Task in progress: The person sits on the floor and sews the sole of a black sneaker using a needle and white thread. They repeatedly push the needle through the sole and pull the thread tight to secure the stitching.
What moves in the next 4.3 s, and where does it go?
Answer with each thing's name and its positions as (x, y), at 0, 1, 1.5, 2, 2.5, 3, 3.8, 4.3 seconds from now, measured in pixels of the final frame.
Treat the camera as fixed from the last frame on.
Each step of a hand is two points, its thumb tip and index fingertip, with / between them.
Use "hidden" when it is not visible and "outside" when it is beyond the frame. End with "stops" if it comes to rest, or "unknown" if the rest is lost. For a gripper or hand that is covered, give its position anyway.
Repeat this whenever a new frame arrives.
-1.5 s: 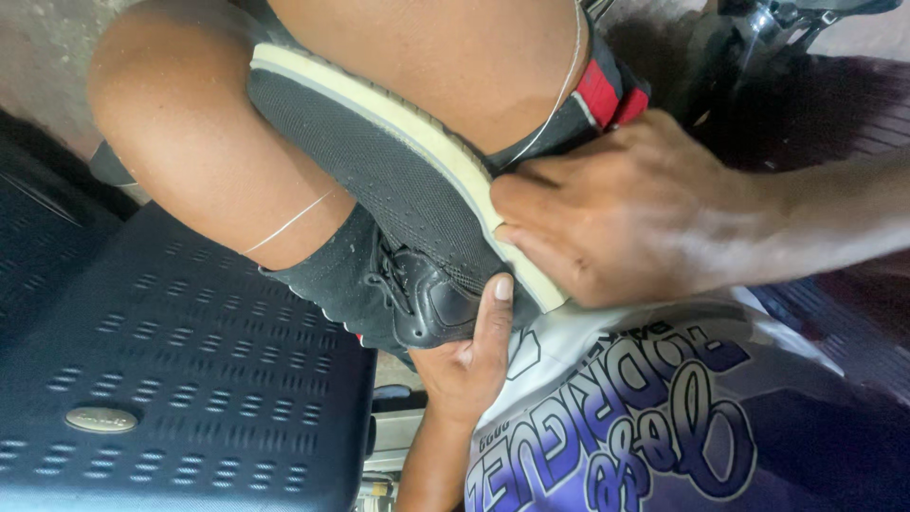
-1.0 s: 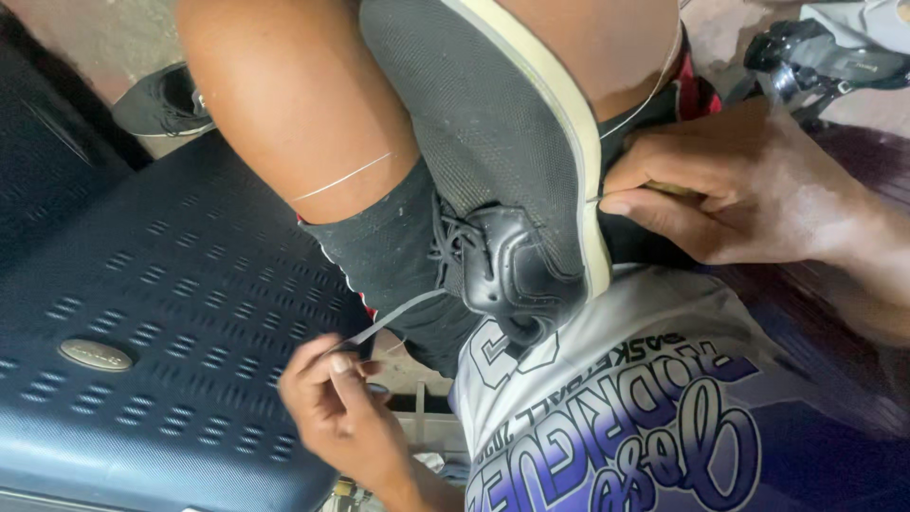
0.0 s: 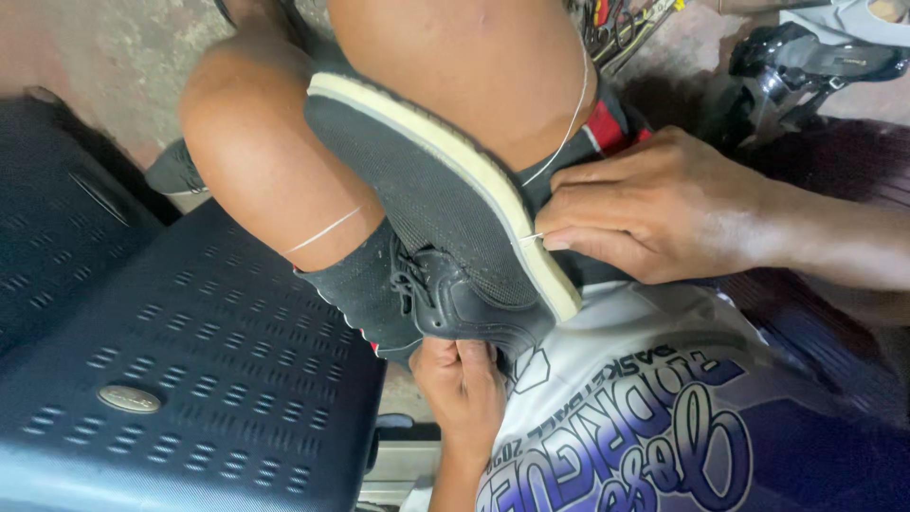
black sneaker with cream sole: (444, 213) (444, 217) (433, 213) (430, 210) (426, 209) (422, 207) (433, 210) (434, 205)
sewing awl with wooden handle: (537, 236) (541, 233) (520, 225) (514, 222) (512, 222) (506, 221) (535, 210) (535, 210)
white thread: (569, 131) (568, 125) (558, 118) (564, 114) (562, 116) (564, 112) (549, 125) (556, 119)
left hand: (471, 322)/(483, 338) (443, 356)/(448, 365) (464, 290)/(470, 290) (469, 280)/(454, 266) (461, 276)/(453, 259) (466, 280)/(452, 263) (470, 295)/(454, 286) (470, 294)/(454, 285)
right hand: (558, 247)/(551, 231) (553, 242)/(549, 228) (546, 237)/(535, 218) (541, 230)/(532, 213) (550, 216)/(527, 211) (542, 210)/(523, 208) (526, 237)/(586, 192) (539, 231)/(587, 197)

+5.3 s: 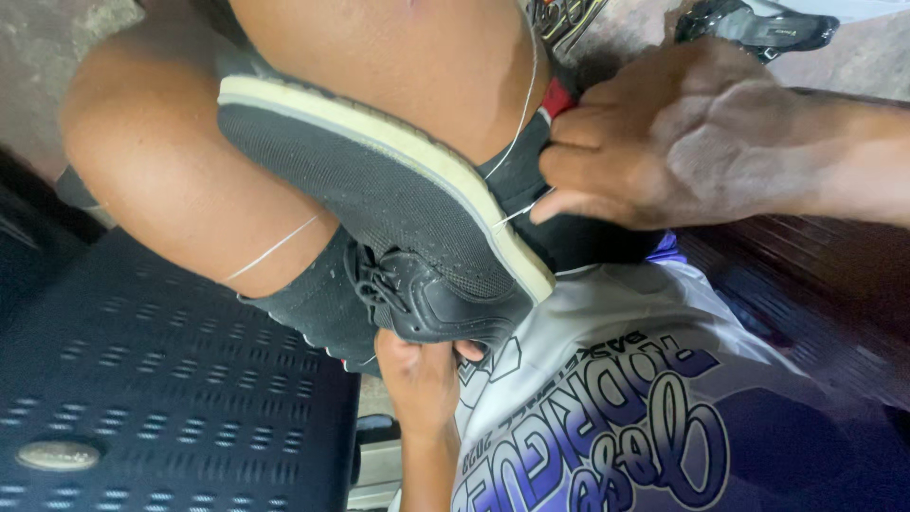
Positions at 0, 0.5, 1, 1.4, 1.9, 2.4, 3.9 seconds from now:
black sneaker with cream sole: (401, 213) (407, 215) (400, 186) (389, 205) (384, 188) (385, 191) (379, 183)
sewing awl with wooden handle: (540, 201) (585, 215) (650, 235) (593, 247) (614, 277) (730, 285) (534, 264)
white thread: (518, 213) (517, 216) (540, 91) (505, 262) (515, 284) (548, 285) (525, 161)
left hand: (448, 313)/(453, 313) (453, 335)/(417, 335) (487, 258)/(486, 255) (459, 314)/(420, 255) (535, 281)/(483, 187) (533, 281)/(492, 212) (529, 282)/(463, 217)
right hand: (549, 213)/(601, 166) (562, 225)/(617, 183) (561, 306)/(519, 222) (554, 284)/(558, 280) (537, 305)/(547, 271) (608, 326)/(605, 294) (550, 235)/(523, 185)

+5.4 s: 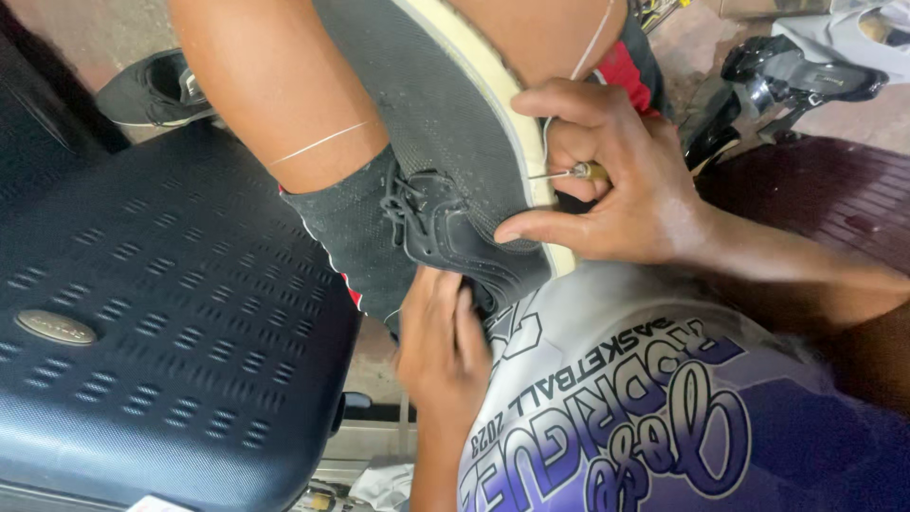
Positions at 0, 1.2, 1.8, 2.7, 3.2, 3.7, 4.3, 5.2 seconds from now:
black sneaker with cream sole: (462, 142) (437, 142) (443, 142) (445, 138) (439, 145) (428, 147) (421, 145) (427, 135)
sewing awl with wooden handle: (580, 172) hidden (663, 127) (540, 181) outside (517, 150) (512, 136) (515, 132)
white thread: (549, 135) (549, 119) (565, 161) (587, 70) (588, 85) (595, 68) stops
left hand: (455, 302)/(447, 274) (463, 227)/(462, 215) (478, 265)/(468, 224) (495, 270)/(498, 242) (491, 240)/(464, 189) (470, 229)/(447, 180) (473, 229)/(446, 183) (497, 216)/(482, 180)
right hand: (506, 235)/(532, 98) (565, 234)/(555, 65) (593, 155)/(610, 147) (485, 170)/(520, 172) outside/(694, 7) (581, 166)/(552, 136) (575, 156)/(539, 124) (586, 174)/(533, 115)

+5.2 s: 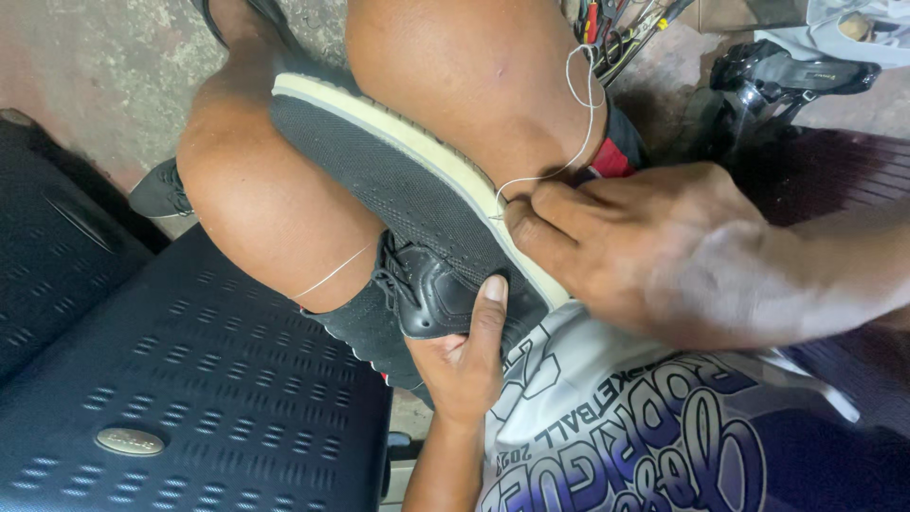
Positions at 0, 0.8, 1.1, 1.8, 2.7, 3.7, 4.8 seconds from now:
black sneaker with cream sole: (424, 216) (435, 227) (430, 218) (462, 204) (457, 208) (465, 233) (447, 230)
sewing awl with wooden handle: (502, 216) (514, 235) (525, 224) (549, 198) (602, 190) (547, 233) (537, 241)
white thread: (576, 156) (576, 156) (576, 156) (576, 156) (435, 359) (441, 410) (576, 122)
left hand: (496, 284)/(479, 251) (504, 299)/(491, 266) (505, 299)/(491, 270) (453, 337)/(418, 324) (431, 386)/(421, 376) (377, 453)/(387, 440) (487, 298)/(459, 275)
right hand: (573, 249)/(517, 200) (536, 239)/(560, 223) (512, 238)/(549, 217) (575, 203)/(580, 195) (575, 208)/(578, 205) (576, 238)/(566, 227) (574, 255)/(550, 233)

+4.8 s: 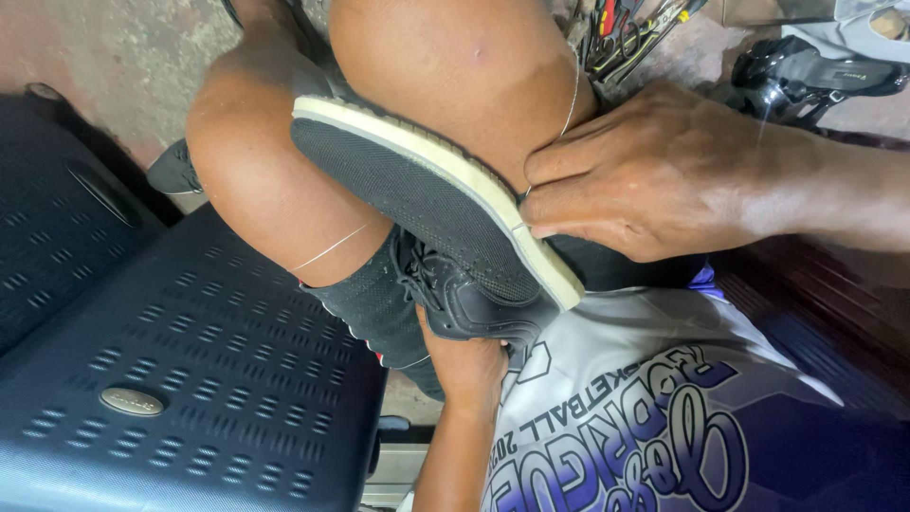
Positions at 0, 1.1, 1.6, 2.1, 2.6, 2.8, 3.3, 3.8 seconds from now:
black sneaker with cream sole: (444, 220) (430, 213) (430, 212) (423, 215) (444, 193) (448, 193) (438, 203) (432, 187)
sewing awl with wooden handle: (520, 228) hidden (533, 207) (532, 213) hidden hidden hidden hidden
white thread: (569, 114) (549, 124) (543, 143) (526, 160) (545, 213) (542, 216) (576, 206) (580, 216)
left hand: (481, 288)/(454, 265) (470, 283)/(461, 268) (469, 277)/(466, 269) (395, 339)/(369, 314) (526, 206)/(439, 169) (519, 210)/(441, 173) (504, 218)/(438, 184) (546, 225)/(537, 220)
right hand: (556, 242)/(534, 220) (518, 234)/(549, 209) (524, 237)/(584, 189) (581, 217)/(567, 202) (578, 208)/(566, 232) (589, 219)/(564, 233) (662, 216)/(639, 193) (654, 231)/(644, 203)

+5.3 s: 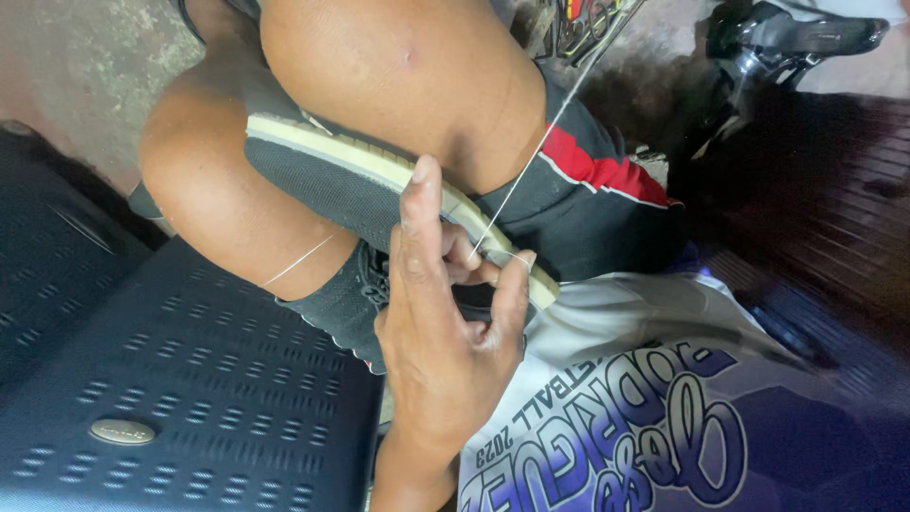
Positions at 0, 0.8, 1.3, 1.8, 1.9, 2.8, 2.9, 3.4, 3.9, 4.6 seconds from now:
black sneaker with cream sole: (370, 192) (362, 199) (420, 213) (349, 188) (346, 182) (355, 181) (350, 182) (352, 175) (337, 167) (321, 171)
sewing awl with wooden handle: hidden (527, 244) (478, 177) (409, 54) (414, 59) (479, 157) (476, 157) (479, 163) (450, 184) (453, 186)
white thread: (533, 156) (521, 254) (497, 197) (375, 306) (376, 318) (379, 329) (379, 330) (346, 331) (342, 308) (341, 347)
left hand: (525, 259)/(416, 165) (496, 289)/(412, 236) (472, 309)/(386, 303) (392, 283)/(278, 277) (395, 294)/(298, 294) (356, 361)/(374, 393) (357, 359)/(379, 389) (424, 288)/(402, 259) (400, 277)/(414, 273) (391, 277)/(402, 273)
right hand: (584, 150)/(579, 131) (544, 260)/(500, 205) (432, 225)/(447, 151) (334, 102)/(364, 58) (362, 114)/(386, 64) (421, 219)/(421, 98) (420, 216)/(417, 97) (409, 223)/(375, 81) (417, 251)/(378, 89) (414, 255)/(373, 81)

